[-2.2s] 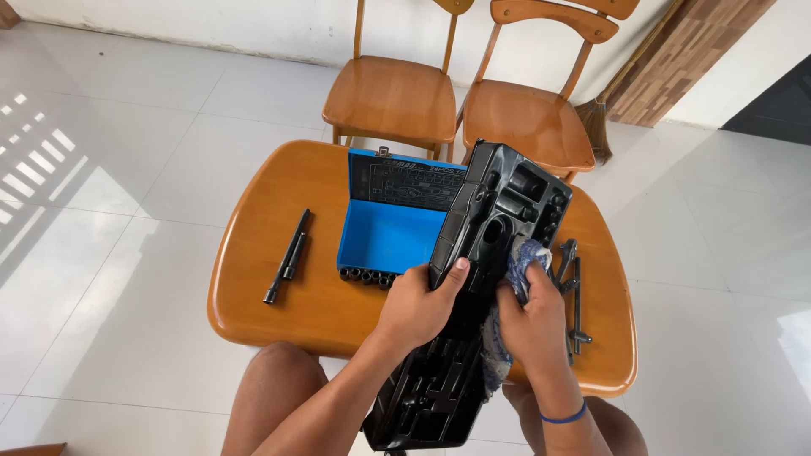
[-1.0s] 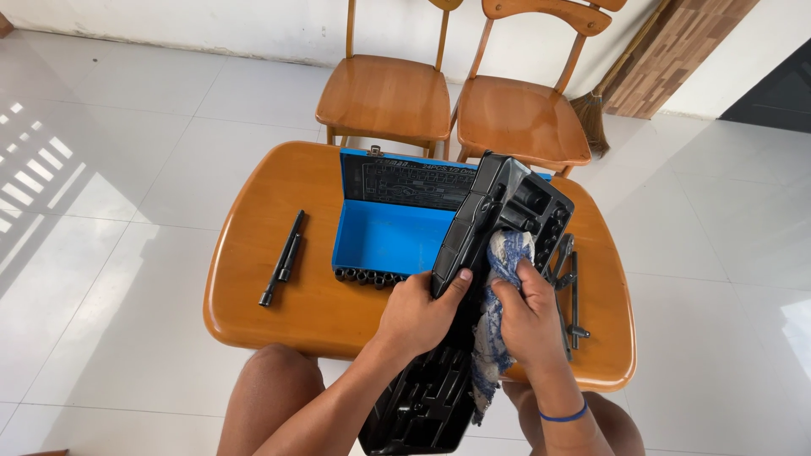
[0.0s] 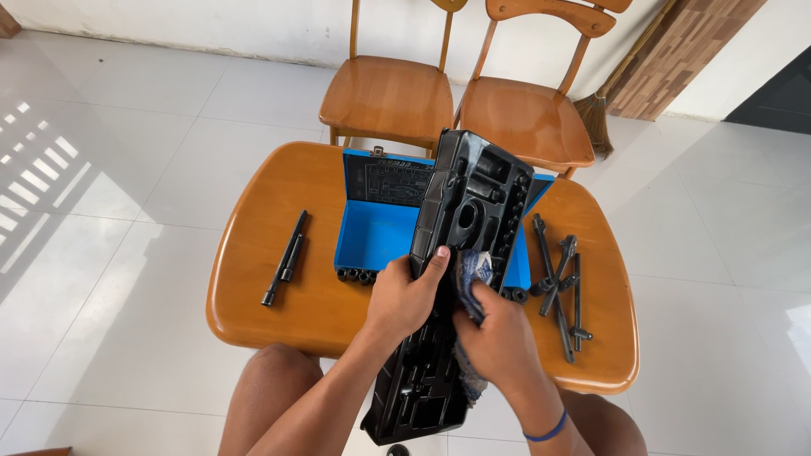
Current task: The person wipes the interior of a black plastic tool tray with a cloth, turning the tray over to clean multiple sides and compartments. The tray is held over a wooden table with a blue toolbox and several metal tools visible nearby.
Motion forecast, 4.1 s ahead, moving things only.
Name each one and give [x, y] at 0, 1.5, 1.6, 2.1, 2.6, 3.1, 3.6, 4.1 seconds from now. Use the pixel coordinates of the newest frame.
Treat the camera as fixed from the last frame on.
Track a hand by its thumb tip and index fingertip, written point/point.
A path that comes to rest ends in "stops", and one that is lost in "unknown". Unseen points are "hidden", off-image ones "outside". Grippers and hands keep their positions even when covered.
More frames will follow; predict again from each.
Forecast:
black plastic tool tray: [446, 294] [459, 324] [460, 329] [464, 331] [472, 327] [475, 324] [462, 315] [459, 315]
blue and white cloth: [471, 310] [495, 315] [494, 315] [505, 324] [503, 324] [504, 329] [495, 316] [499, 293]
left hand: [446, 248]/[420, 291] [470, 274]/[449, 312] [471, 279]/[449, 315] [480, 293]/[449, 323] [486, 290]/[457, 320] [484, 279]/[458, 321] [464, 267]/[442, 313] [452, 264]/[440, 311]
right hand: [457, 314]/[462, 319] [473, 316]/[486, 260] [479, 315]/[492, 261] [497, 302]/[497, 262] [493, 303]/[502, 259] [490, 290]/[503, 256] [471, 284]/[486, 261] [455, 312]/[489, 252]

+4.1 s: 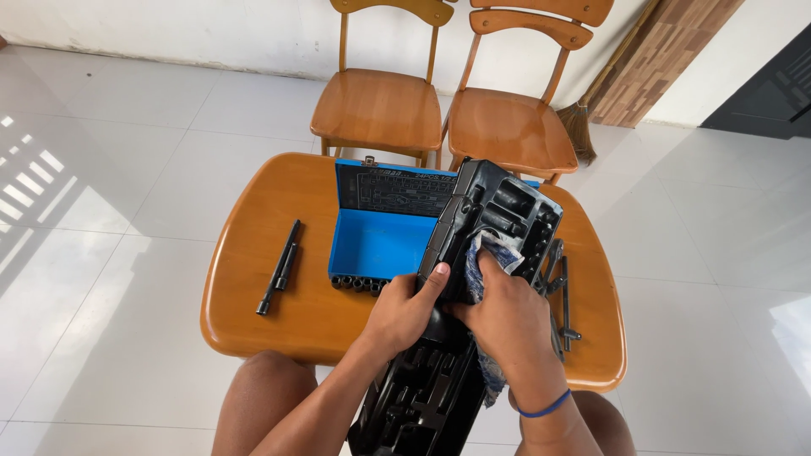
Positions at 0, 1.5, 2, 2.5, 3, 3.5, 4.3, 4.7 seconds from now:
blue and white cloth: [489, 294] [480, 327] [526, 310] [524, 318] [477, 331] [484, 313] [485, 316] [499, 307]
left hand: [444, 267]/[433, 313] [435, 248]/[447, 256] [430, 239]/[429, 262] [435, 244]/[434, 263] [451, 255]/[443, 280] [437, 251]/[427, 274] [444, 256]/[434, 279] [423, 239]/[428, 256]
right hand: [447, 313]/[479, 255] [427, 325]/[443, 255] [564, 240]/[565, 247] [545, 242]/[556, 259] [483, 273]/[475, 277] [480, 290]/[494, 244] [483, 290]/[484, 244] [511, 248]/[520, 254]

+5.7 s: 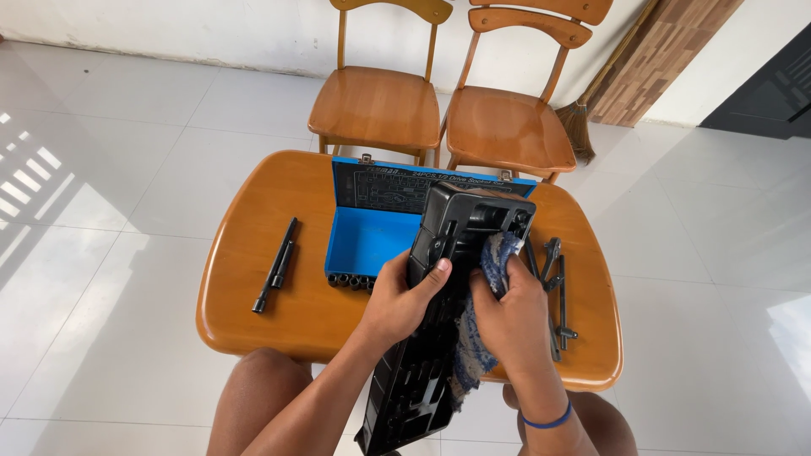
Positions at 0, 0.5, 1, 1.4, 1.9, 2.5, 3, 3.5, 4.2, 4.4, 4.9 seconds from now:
black plastic tool tray: [441, 322] [440, 317] [444, 323] [446, 323] [445, 327] [447, 327] [439, 332] [446, 336] stops
blue and white cloth: [478, 319] [478, 317] [480, 321] [479, 318] [470, 320] [468, 326] [464, 332] [488, 327] [479, 316] [489, 321] [484, 314]
left hand: [450, 258]/[442, 282] [441, 255]/[436, 274] [446, 259]/[447, 274] [446, 260]/[440, 279] [461, 265]/[451, 283] [455, 258]/[451, 282] [453, 265]/[450, 280] [456, 278]/[451, 293] stops
right hand: [476, 272]/[479, 277] [472, 282]/[478, 269] [469, 287]/[477, 279] [467, 286]/[475, 276] [458, 283]/[478, 261] [449, 288]/[458, 264] [455, 294]/[454, 259] [489, 284]/[497, 253] [467, 286]/[474, 270] [484, 285]/[509, 252] [474, 297]/[486, 256]

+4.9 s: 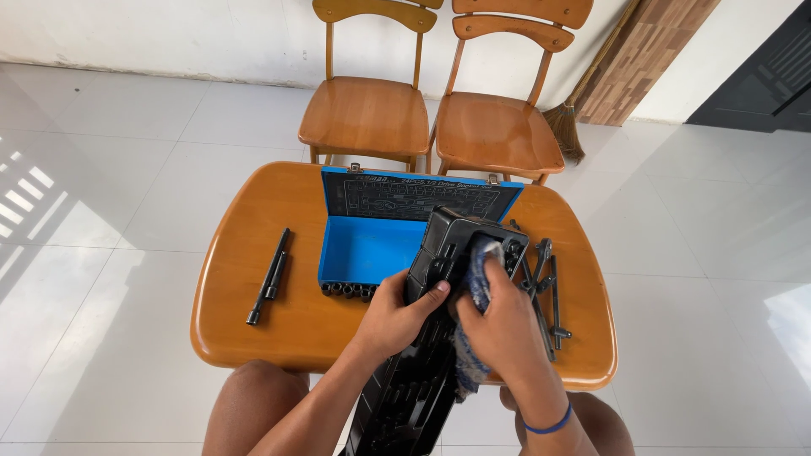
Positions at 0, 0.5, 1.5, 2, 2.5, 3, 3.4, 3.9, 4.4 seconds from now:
left hand: [444, 285]/[440, 301] [447, 284]/[433, 303] [455, 289]/[443, 300] [445, 283]/[429, 300] [442, 280]/[426, 300] [443, 275]/[437, 296] [436, 276]/[430, 298] [431, 269]/[425, 289] [426, 263]/[412, 290]
right hand: [461, 300]/[472, 258] [455, 290]/[456, 273] [457, 277]/[467, 259] [453, 285]/[464, 243] [468, 292]/[465, 259] [440, 297]/[461, 249] [475, 290]/[491, 244] [449, 293]/[449, 261] [459, 295]/[468, 249]

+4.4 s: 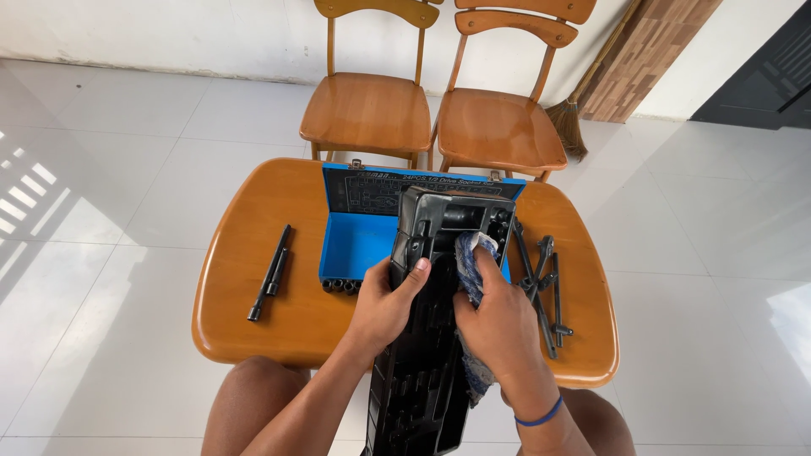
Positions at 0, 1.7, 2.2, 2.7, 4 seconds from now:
black plastic tool tray: [436, 324] [439, 307] [443, 303] [437, 303] [450, 323]
blue and white cloth: [473, 314] hidden hidden hidden [515, 344]
left hand: [428, 260]/[413, 287] [418, 241]/[417, 275] [418, 243]/[417, 271] [412, 246]/[408, 266] [425, 243]/[436, 256]

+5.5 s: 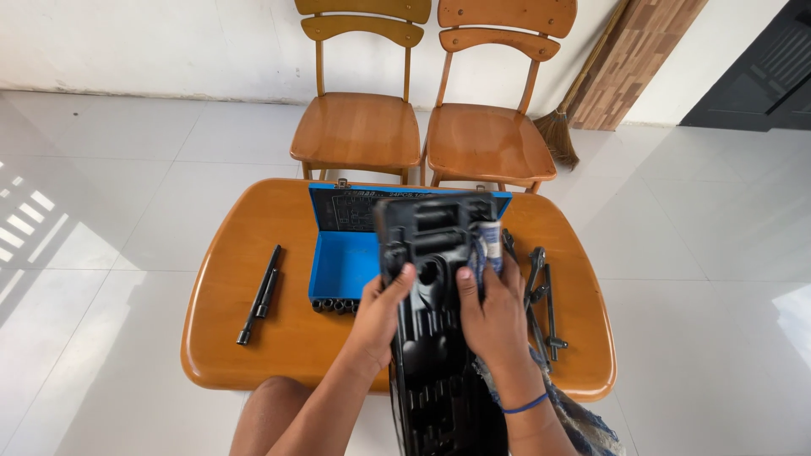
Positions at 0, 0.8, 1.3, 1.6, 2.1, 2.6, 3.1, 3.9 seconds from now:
black plastic tool tray: [444, 337] [412, 332] [413, 346] [413, 364] [405, 365] [409, 357] [412, 349] [415, 355]
blue and white cloth: [522, 361] [495, 365] [501, 377] [500, 389] [501, 396] [498, 391] [509, 381] [505, 393]
left hand: [420, 259]/[424, 277] [372, 246]/[383, 257] [378, 247]/[365, 265] [401, 261]/[369, 276] [384, 263]/[374, 279] [397, 253]/[364, 272] [377, 252]/[377, 267] [398, 261]/[401, 280]
right hand: [460, 268]/[478, 258] [432, 291]/[440, 282] [425, 292]/[443, 287] [436, 286]/[450, 291] [427, 294]/[442, 296] [423, 298]/[444, 295] [418, 297]/[443, 290] [427, 290]/[447, 295]

